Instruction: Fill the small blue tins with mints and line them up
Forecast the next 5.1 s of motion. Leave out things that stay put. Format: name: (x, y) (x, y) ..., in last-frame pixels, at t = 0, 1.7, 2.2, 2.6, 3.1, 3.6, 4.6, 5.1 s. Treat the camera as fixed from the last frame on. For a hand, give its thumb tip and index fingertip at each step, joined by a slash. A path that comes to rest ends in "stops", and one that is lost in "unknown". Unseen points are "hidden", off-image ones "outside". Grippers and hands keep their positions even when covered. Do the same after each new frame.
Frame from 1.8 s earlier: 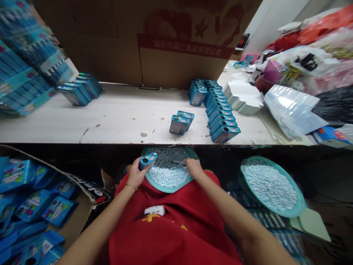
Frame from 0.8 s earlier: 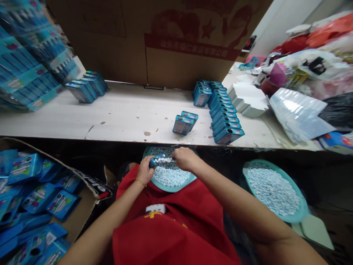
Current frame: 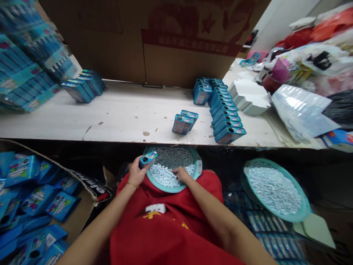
metal scoop: (169, 174) (169, 175) (168, 164) (163, 161) (177, 161) (173, 172) (185, 160) (200, 123)
small blue tin: (148, 158) (149, 159) (154, 161) (155, 161) (154, 162) (145, 163) (148, 161) (172, 131)
left hand: (150, 164)/(145, 156) (150, 166)/(146, 158) (152, 167)/(152, 159) (153, 168)/(154, 159) (152, 168)/(152, 159) (146, 168)/(143, 161) (147, 168)/(146, 159) (178, 135)/(171, 115)
right hand: (177, 174)/(171, 173) (176, 175)/(171, 174) (183, 165)/(174, 167) (174, 163)/(171, 162) (191, 163)/(182, 160) (181, 172)/(176, 172) (197, 164)/(191, 162) (200, 133)/(204, 123)

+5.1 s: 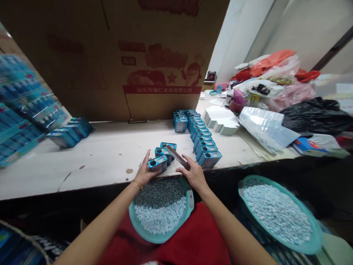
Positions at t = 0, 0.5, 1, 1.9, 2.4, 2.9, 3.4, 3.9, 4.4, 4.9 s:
metal scoop: (177, 156) (181, 129) (180, 171) (153, 212) (154, 210) (153, 212) (152, 214) (153, 209) (161, 200) (160, 200)
small blue tin: (157, 164) (174, 146) (187, 136) stops
small blue tin: (163, 153) (174, 137) (186, 129) stops
small blue tin: (168, 146) (177, 133) (185, 126) stops
small blue tin: hidden hidden hidden hidden hidden hidden outside outside (113, 222) (126, 206)
left hand: (160, 170)/(151, 151) (178, 150)/(170, 134) (184, 139)/(172, 126) outside outside outside outside outside (113, 225)/(111, 214) (128, 210)/(125, 200)
right hand: (178, 167)/(181, 155) (186, 138)/(187, 129) (183, 176)/(180, 175) (154, 225)/(157, 223) (154, 223)/(158, 221) unknown

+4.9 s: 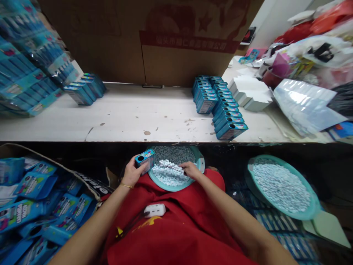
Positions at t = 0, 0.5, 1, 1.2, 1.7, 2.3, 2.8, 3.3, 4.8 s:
metal scoop: (173, 161) (173, 159) (180, 157) (173, 167) (174, 166) (167, 160) (181, 158) (176, 174) hidden
small blue tin: (145, 160) (161, 160) (159, 160) (153, 159) (151, 157) (159, 162) (155, 158) stops
left hand: (147, 163)/(143, 156) (161, 164)/(161, 156) (158, 165)/(157, 157) (154, 163)/(151, 156) (153, 162)/(150, 154) (159, 166)/(160, 158) (156, 163)/(153, 156) stops

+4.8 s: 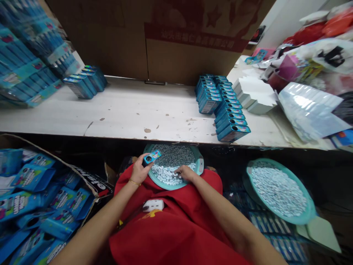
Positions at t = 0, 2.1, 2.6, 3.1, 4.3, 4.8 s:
metal scoop: hidden (165, 150) (172, 164) (167, 168) (166, 163) (168, 166)
small blue tin: (152, 158) (192, 121) stops
small blue tin: hidden hidden (31, 225) (91, 184) (156, 165) (149, 161)
left hand: (152, 162)/(150, 155) (25, 235)/(37, 216) (34, 227)/(35, 222) (83, 183)/(83, 175) (160, 170)/(159, 161) (152, 166)/(147, 158)

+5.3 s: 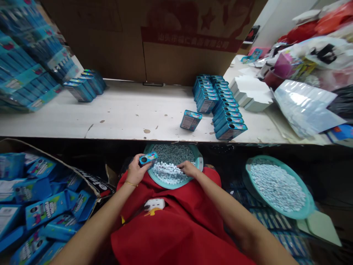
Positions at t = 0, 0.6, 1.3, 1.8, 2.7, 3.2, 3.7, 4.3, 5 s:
metal scoop: (169, 168) (167, 158) (169, 156) (175, 158) (171, 158) (179, 157) (172, 172) (169, 159) (173, 161)
small blue tin: (148, 158) (157, 160) (159, 158) (155, 156) (160, 157) (156, 158) (153, 156) (159, 158) (154, 160)
left hand: (150, 164)/(146, 156) (158, 164)/(158, 156) (162, 163)/(160, 155) (156, 160)/(153, 153) (161, 162)/(160, 155) (156, 163)/(154, 155) (155, 162)/(150, 154) (161, 164)/(159, 156) (155, 164)/(153, 157)
right hand: (182, 170)/(176, 170) (180, 155)/(174, 157) (178, 154)/(176, 153) (185, 162)/(181, 162) (183, 157)/(177, 159) (189, 159)/(183, 158) (182, 172)/(175, 171) (184, 159)/(177, 161) (183, 165)/(179, 165)

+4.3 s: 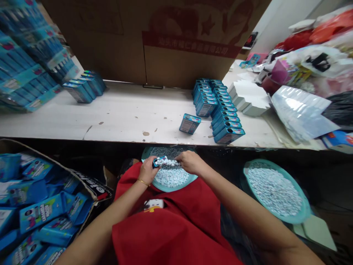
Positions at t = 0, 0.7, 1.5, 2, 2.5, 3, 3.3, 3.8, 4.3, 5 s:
metal scoop: (168, 162) (172, 164) (171, 164) (180, 156) (177, 151) (166, 140) (186, 119) (234, 164) (194, 166) (167, 172)
small blue tin: (190, 124) (190, 124) (190, 124) (190, 124) (190, 124) (190, 124) (190, 124) (206, 110) (215, 108) hidden
small blue tin: (158, 161) (153, 162) (158, 161) (156, 162) (159, 159) (168, 148) (183, 136) (202, 120) (209, 118) (209, 118)
left hand: (160, 167)/(158, 159) (154, 167)/(152, 159) (159, 166)/(157, 158) (158, 166)/(154, 159) (161, 163)/(157, 156) (174, 151)/(170, 140) unknown
right hand: (183, 163)/(176, 164) (182, 168)/(178, 167) (185, 165)/(177, 165) (195, 159)/(186, 156) (183, 161)/(183, 158) (181, 150)/(175, 139) (197, 130)/(193, 120) (235, 174)/(232, 164) (198, 173)/(193, 168) (172, 177)/(171, 177)

